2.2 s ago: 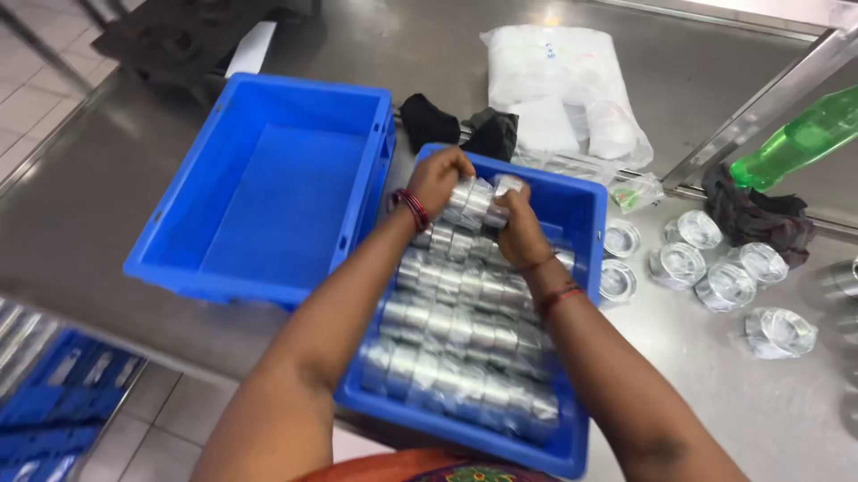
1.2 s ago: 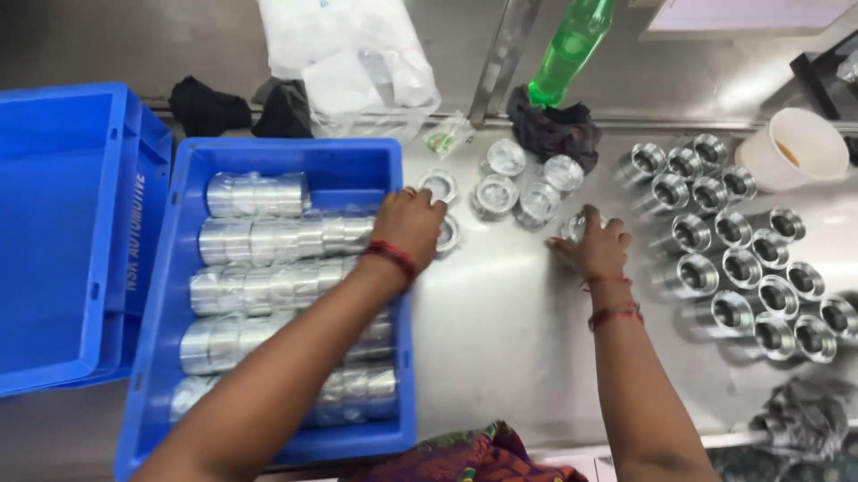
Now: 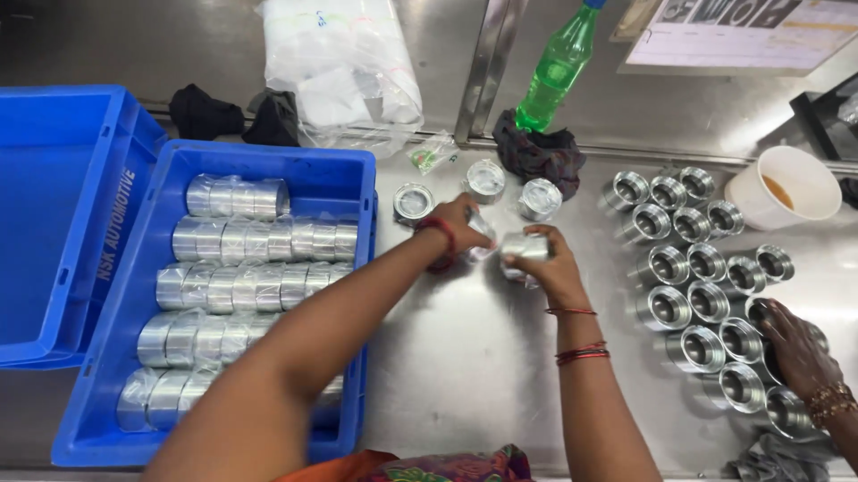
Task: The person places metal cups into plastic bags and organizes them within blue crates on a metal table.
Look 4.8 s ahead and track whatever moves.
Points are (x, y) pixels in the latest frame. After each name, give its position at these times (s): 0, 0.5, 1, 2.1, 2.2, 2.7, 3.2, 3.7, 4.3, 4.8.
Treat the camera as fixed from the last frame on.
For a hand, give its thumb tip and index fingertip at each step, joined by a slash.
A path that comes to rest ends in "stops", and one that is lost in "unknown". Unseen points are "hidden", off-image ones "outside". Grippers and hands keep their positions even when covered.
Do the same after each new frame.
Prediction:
pair of bagged metal cups: (524, 250) (371, 177) (312, 179) (329, 181) (328, 180) (322, 178) (331, 186) (339, 196) stops
pair of bagged metal cups: (477, 236) (339, 187) (317, 189) (319, 190) (314, 188) (301, 183) (308, 189) (298, 191) stops
left hand: (489, 248)/(473, 210) (352, 227)/(341, 165) (310, 198)/(321, 160) (306, 188)/(312, 174) (299, 194)/(304, 161) (304, 200)/(293, 170) (301, 198)/(304, 187) (293, 207)/(301, 202) (288, 194)/(295, 175) (287, 197)/(295, 177)
right hand: (503, 266)/(524, 237) (369, 205)/(384, 150) (340, 204)/(327, 161) (362, 189)/(345, 176) (359, 186)/(345, 176) (350, 188)/(341, 174) (356, 188)/(348, 184) (340, 155)/(333, 152) (367, 134)/(337, 103) (343, 135)/(322, 103)

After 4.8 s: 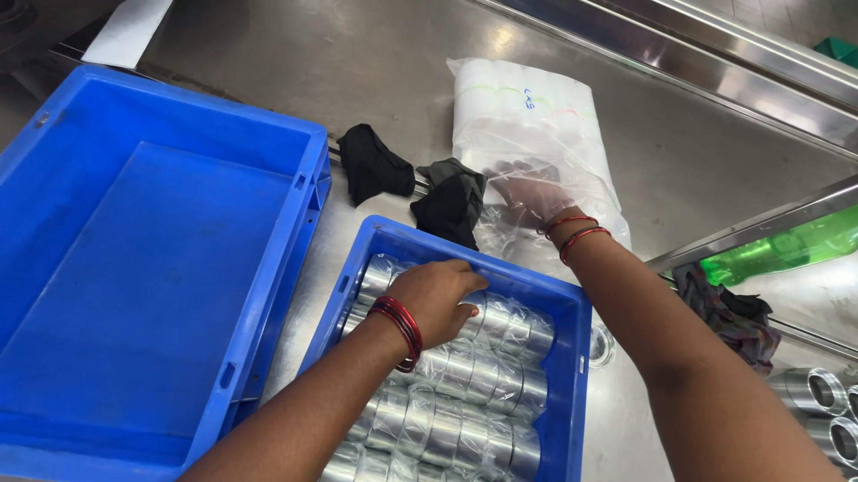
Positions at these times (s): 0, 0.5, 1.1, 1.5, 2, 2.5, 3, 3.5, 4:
stack of small plastic bags: hidden (534, 178) (681, 303) outside outside outside outside stops
loose clear plastic bags: hidden hidden hidden hidden hidden (639, 409) (605, 387) outside outside
left hand: (471, 312)/(481, 286) (473, 308)/(480, 282) (488, 302)/(493, 275) outside/(727, 450) outside outside (629, 362)/(618, 345) outside (616, 426)/(614, 408)
right hand: (498, 214)/(486, 171) (508, 169)/(515, 157) (658, 280)/(646, 258) outside outside outside outside outside outside

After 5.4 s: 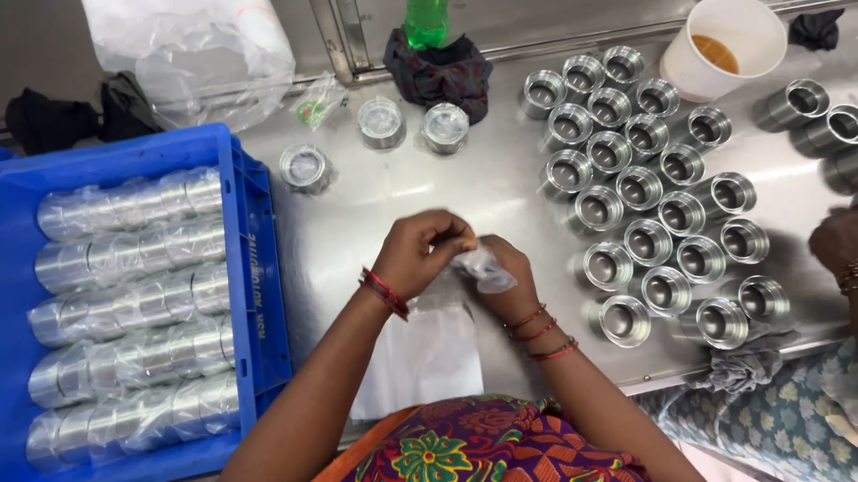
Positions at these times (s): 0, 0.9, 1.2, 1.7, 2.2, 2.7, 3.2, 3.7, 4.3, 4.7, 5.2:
metal cup: (476, 261) (439, 208) stops
metal cup: (607, 265) (583, 275) (574, 279) (544, 304) (501, 305) (533, 259) (514, 220) stops
metal cup: (625, 320) (625, 320) (625, 320) (625, 320) (625, 320) (625, 320) (570, 322) (513, 309) (519, 295) (486, 181) (486, 181)
metal cup: (598, 206) (598, 206) (598, 206) (598, 206) (598, 206) (598, 206) (598, 206) (598, 206) (598, 206) (586, 212) (510, 306)
left hand: (472, 248)/(471, 241) (475, 353)/(478, 341) (482, 301)/(478, 303) (505, 302)/(510, 295) (480, 305)/(478, 284) (497, 317)/(495, 306) (490, 317)/(486, 312) (521, 304)/(523, 293) (493, 305)/(489, 277) (486, 317)/(483, 316) (482, 294)/(480, 289)
right hand: (461, 273)/(468, 250) (538, 274)/(556, 231) (561, 301)/(580, 255) (532, 330)/(518, 273) (494, 310)/(504, 281) (531, 282)/(529, 249) (559, 351)/(566, 280) (495, 318)/(501, 278) (524, 303)/(525, 281) (553, 241)/(577, 188) (517, 311)/(518, 268)

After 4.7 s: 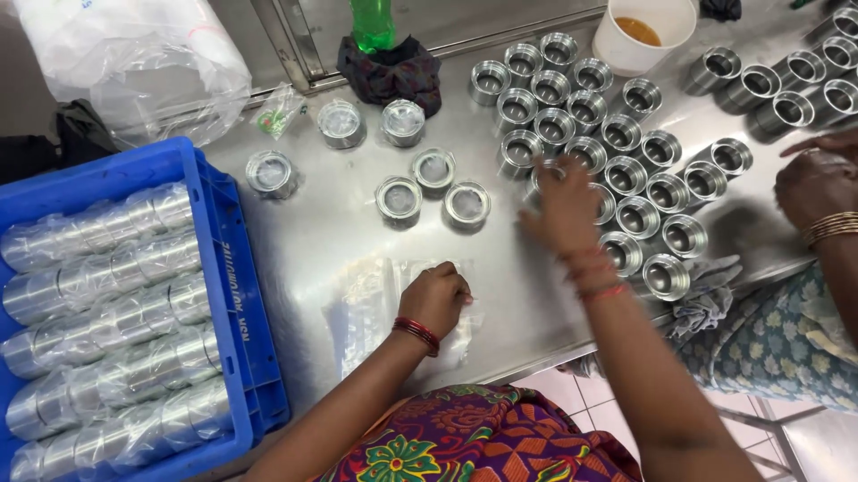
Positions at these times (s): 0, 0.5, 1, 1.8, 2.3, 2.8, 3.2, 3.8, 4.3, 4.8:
metal cup: (547, 182) (484, 282) (485, 269) (504, 178) stops
metal cup: (599, 204) (599, 204) (599, 204) (581, 203) (487, 291) (478, 278) (475, 271) (491, 225) stops
metal cup: (619, 253) (619, 253) (619, 253) (619, 253) (619, 253) (619, 253) (619, 253) (613, 240) (490, 306) (489, 277)
left hand: (467, 298)/(463, 298) (459, 276)/(456, 272) (474, 279)/(473, 268) (463, 308)/(459, 305) (467, 286)/(466, 280) (470, 295)/(467, 273) (464, 285)/(461, 268) (470, 299)/(467, 296) (465, 301)/(467, 291) (474, 294)/(471, 284)
right hand: (521, 215)/(536, 160) (496, 287)/(492, 246) (475, 278)/(487, 261) (552, 228)/(572, 180) (496, 287)/(506, 252) (474, 282)/(488, 267) (462, 286)/(476, 262) (579, 256)/(636, 217) (497, 304)/(515, 268) (486, 291)/(488, 276)

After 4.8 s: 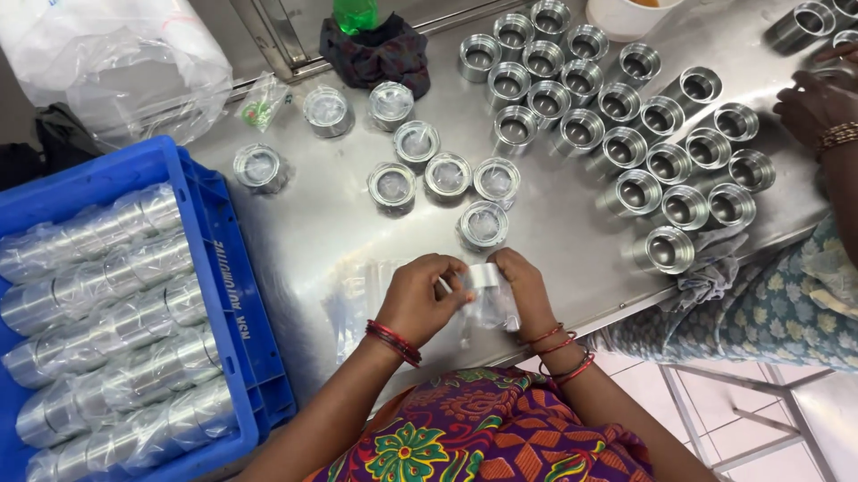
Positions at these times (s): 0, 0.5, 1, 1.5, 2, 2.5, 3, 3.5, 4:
metal cup: (483, 278) (492, 274) (528, 204) stops
metal cup: (638, 191) (638, 191) (588, 217) (521, 289) (477, 289) (477, 277) (527, 248) stops
metal cup: (669, 249) (669, 249) (669, 249) (669, 249) (669, 249) (669, 249) (609, 267) (476, 306) (461, 290)
left hand: (470, 290)/(468, 280) (474, 290)/(468, 272) (467, 309)/(467, 309) (463, 300)/(464, 295) (482, 291)/(479, 281) (462, 289)/(457, 274) (451, 296)/(446, 292) (460, 302)/(459, 294) (453, 298)/(452, 291)
right hand: (484, 285)/(485, 270) (491, 289)/(496, 273) (576, 246)/(596, 196) (523, 326)/(516, 270) (464, 320)/(457, 271) (479, 305)/(479, 278) (565, 284)/(622, 241) (489, 300)/(505, 276) (468, 293)/(477, 281)

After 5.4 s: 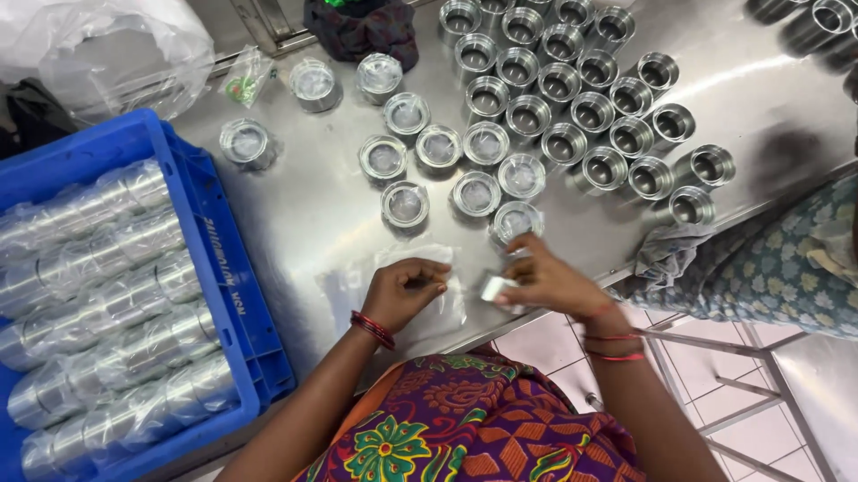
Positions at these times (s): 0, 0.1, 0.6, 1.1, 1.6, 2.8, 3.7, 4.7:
metal cup: (382, 158) (382, 158) (382, 158) (382, 158) (382, 158) (382, 158) (382, 158) (301, 152)
metal cup: (438, 147) (438, 147) (438, 147) (438, 147) (438, 147) (438, 147) (438, 147) (392, 120)
metal cup: (405, 114) (405, 114) (405, 114) (405, 114) (405, 114) (405, 114) (405, 114) (346, 101)
metal cup: (476, 194) (476, 194) (476, 194) (476, 194) (476, 194) (476, 194) (476, 194) (402, 168)
metal cup: (520, 175) (520, 175) (520, 175) (520, 175) (520, 175) (520, 175) (520, 175) (444, 137)
metal cup: (517, 222) (517, 222) (517, 222) (517, 222) (517, 222) (517, 222) (517, 222) (442, 189)
metal cup: (405, 205) (405, 205) (405, 205) (405, 205) (405, 205) (405, 205) (405, 205) (287, 222)
metal cup: (499, 291) (459, 296) (438, 275) (435, 271) (402, 215) (402, 215) (402, 215) hidden
metal cup: (605, 167) (605, 167) (605, 167) (605, 167) (549, 155) hidden (438, 276) (397, 219)
left hand: (442, 288)/(443, 277) (444, 287)/(445, 280) (438, 288)/(434, 273) (435, 289)/(426, 262) (445, 303)/(444, 294) (441, 287)/(443, 280) (429, 282)/(423, 252) (385, 215)/(393, 140)
right hand: (496, 298)/(508, 247) (481, 297)/(490, 256) (446, 278)/(458, 259) (448, 285)/(452, 260) (536, 203)/(535, 159) (489, 299)/(486, 272) (458, 275)/(456, 257) (414, 225)/(425, 145)

